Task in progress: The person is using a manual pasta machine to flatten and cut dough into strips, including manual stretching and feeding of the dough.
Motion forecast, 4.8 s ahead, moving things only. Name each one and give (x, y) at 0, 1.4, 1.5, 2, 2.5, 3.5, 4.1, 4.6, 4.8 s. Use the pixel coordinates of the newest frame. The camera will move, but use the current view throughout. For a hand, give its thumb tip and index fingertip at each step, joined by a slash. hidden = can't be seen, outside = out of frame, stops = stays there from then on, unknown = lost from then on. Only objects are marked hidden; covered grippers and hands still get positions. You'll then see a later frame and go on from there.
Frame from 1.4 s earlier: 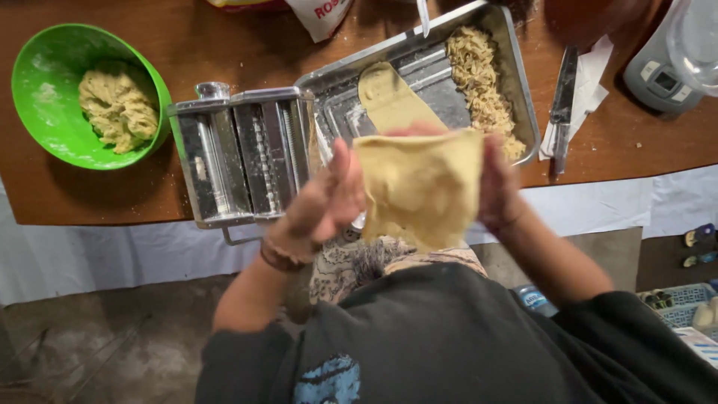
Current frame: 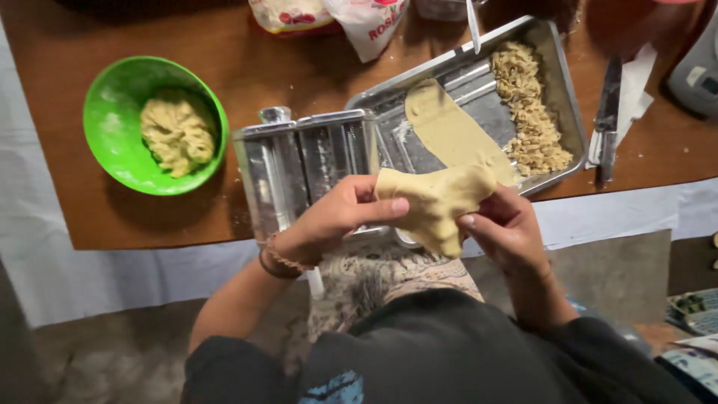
hand-stretched piece of yellow dough: (438, 204) (312, 203) (311, 192) (298, 192) (260, 204) (247, 237) (241, 246) (255, 219) (257, 202)
left hand: (417, 199)/(429, 197) (277, 201)/(323, 162) (282, 184)/(329, 143) (256, 204)/(298, 138) (222, 210)/(274, 163) (217, 214)/(235, 218) (208, 219)/(225, 224) (236, 186)/(240, 181) (247, 169)/(257, 172)
right hand: (463, 220)/(464, 189) (351, 247)/(399, 200) (348, 237)/(400, 189) (314, 228)/(388, 190) (274, 251)/(310, 209) (229, 260)/(271, 228) (268, 259)/(271, 247) (274, 244)/(279, 216) (273, 235)/(278, 207)

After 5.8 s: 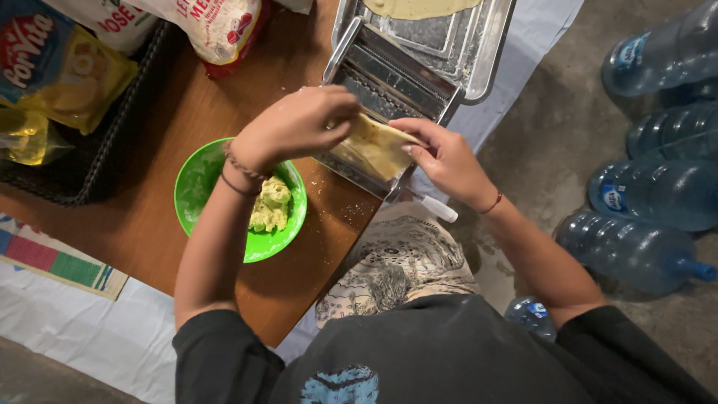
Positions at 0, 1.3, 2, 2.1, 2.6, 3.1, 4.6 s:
hand-stretched piece of yellow dough: (376, 146) (378, 157) (377, 162) (377, 162) (376, 153) (375, 146) (384, 150)
pasta machine crank with white handle: (436, 208) (428, 208) (415, 264) (417, 271) (447, 278) (485, 243) (433, 201)
left hand: (353, 125)/(356, 123) (371, 145)/(392, 145) (367, 157)/(388, 153) (365, 156)/(384, 153) (371, 142)/(393, 140) (365, 136)/(390, 140) (382, 145)/(393, 140)
right hand: (404, 145)/(391, 119) (425, 220)/(434, 208) (410, 281)/(422, 273) (415, 284)/(426, 277) (445, 296)/(455, 281) (487, 260)/(497, 248) (429, 212)/(432, 200)

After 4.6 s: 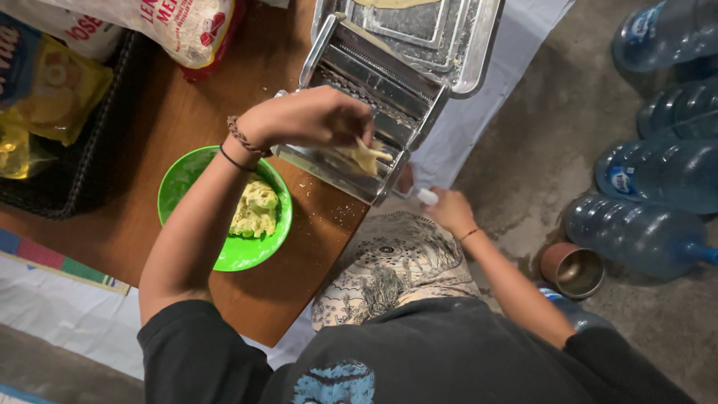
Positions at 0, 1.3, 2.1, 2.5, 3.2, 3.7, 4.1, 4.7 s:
hand-stretched piece of yellow dough: (361, 157) (374, 155) (360, 134) (361, 137) (368, 141) (366, 146) (371, 145) (375, 151)
pasta machine crank with white handle: (425, 196) (414, 278) (413, 278) (416, 279) (423, 282) (448, 278) (478, 247) (499, 183)
left hand: (359, 152)/(370, 146) (378, 146)/(392, 148) (334, 107)/(324, 98) (330, 122)/(315, 101) (343, 141)/(346, 122) (340, 132)/(355, 128) (345, 148)/(361, 130) (348, 144)/(371, 129)
right hand: (422, 208)/(425, 195) (422, 293)/(425, 282) (421, 293)/(426, 278) (419, 294)/(428, 277) (420, 295)/(432, 282) (446, 297)/(452, 279) (476, 265)/(478, 248) (496, 199)/(503, 188)

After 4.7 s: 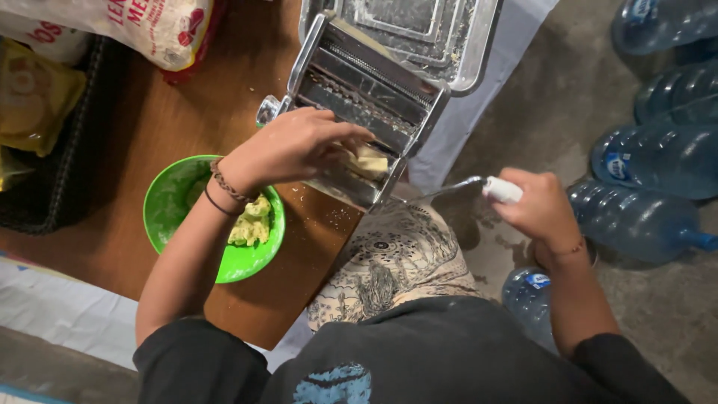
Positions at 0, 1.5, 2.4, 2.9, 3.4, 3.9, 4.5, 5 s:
hand-stretched piece of yellow dough: (368, 164) (356, 183) (332, 164) stops
pasta machine crank with white handle: (497, 189) (405, 245) (427, 291) (480, 255) (503, 191) (485, 156) (452, 170) (428, 194)
left hand: (339, 156)/(363, 140) (333, 177)/(342, 178) (313, 198)/(314, 187) (307, 179)/(317, 166) (310, 174)/(321, 160) (308, 184)/(318, 168) (295, 191)/(309, 161) (292, 189)/(302, 167)
right hand: (493, 205)/(501, 194) (400, 261)/(407, 251) (421, 309)/(431, 294) (473, 271)/(491, 264) (495, 207)/(507, 198) (478, 169)/(485, 162) (452, 181)/(447, 167) (426, 209)/(428, 200)

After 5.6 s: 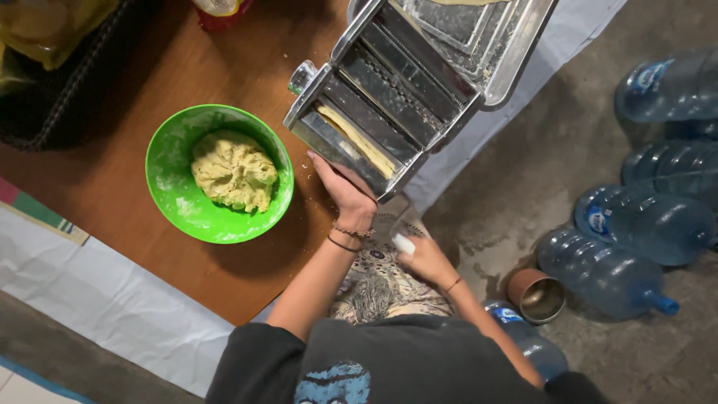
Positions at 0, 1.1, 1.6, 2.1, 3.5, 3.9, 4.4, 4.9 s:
hand-stretched piece of yellow dough: (357, 141) (357, 141) (357, 141) (357, 141) (369, 147) (370, 145) (375, 150) hidden
pasta machine crank with white handle: (402, 242) (452, 285) (493, 249) (512, 188) (417, 216) (401, 248) (401, 283) (442, 290)
left hand: (310, 150)/(327, 130) (299, 157)/(312, 138) (315, 145)/(346, 120) (307, 136)/(341, 116) (323, 150)/(345, 133) (318, 135)/(337, 118) (328, 136)/(346, 121) (329, 144)/(348, 129)
right hand: (396, 259)/(401, 251) (436, 302)/(453, 300) (485, 253)/(502, 262) (502, 198)/(513, 190) (414, 230)/(414, 219) (394, 264)/(401, 263) (395, 297)/(407, 298) (429, 307)/(441, 305)

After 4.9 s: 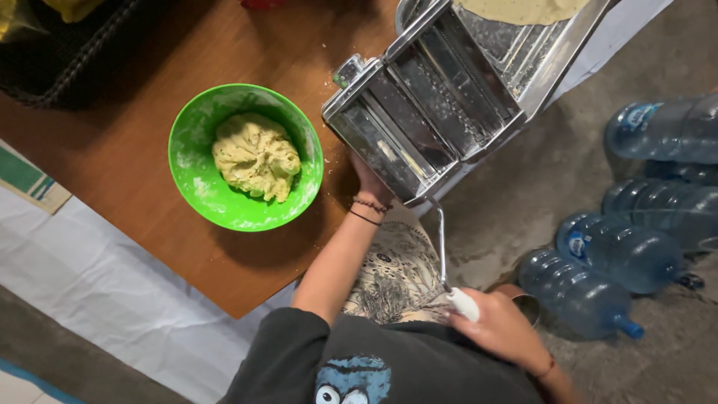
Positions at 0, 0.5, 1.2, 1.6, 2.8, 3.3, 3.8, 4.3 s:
pasta machine crank with white handle: (460, 301) (522, 265) (473, 194) (428, 226) (538, 236) (478, 189) (409, 255) (482, 289)
left hand: (355, 142)/(374, 129) (353, 152)/(373, 138) (350, 164)/(371, 149) (337, 161)/(359, 147) (360, 146)/(371, 143) (367, 145)/(366, 139) (361, 130)/(359, 121) (364, 150)/(359, 148)
right hand: (446, 316)/(457, 315) (499, 286)/(511, 289) (466, 209)/(471, 209) (420, 251)/(424, 248) (522, 243)/(536, 252) (475, 200)/(478, 183) (402, 274)/(408, 262) (469, 309)/(468, 308)

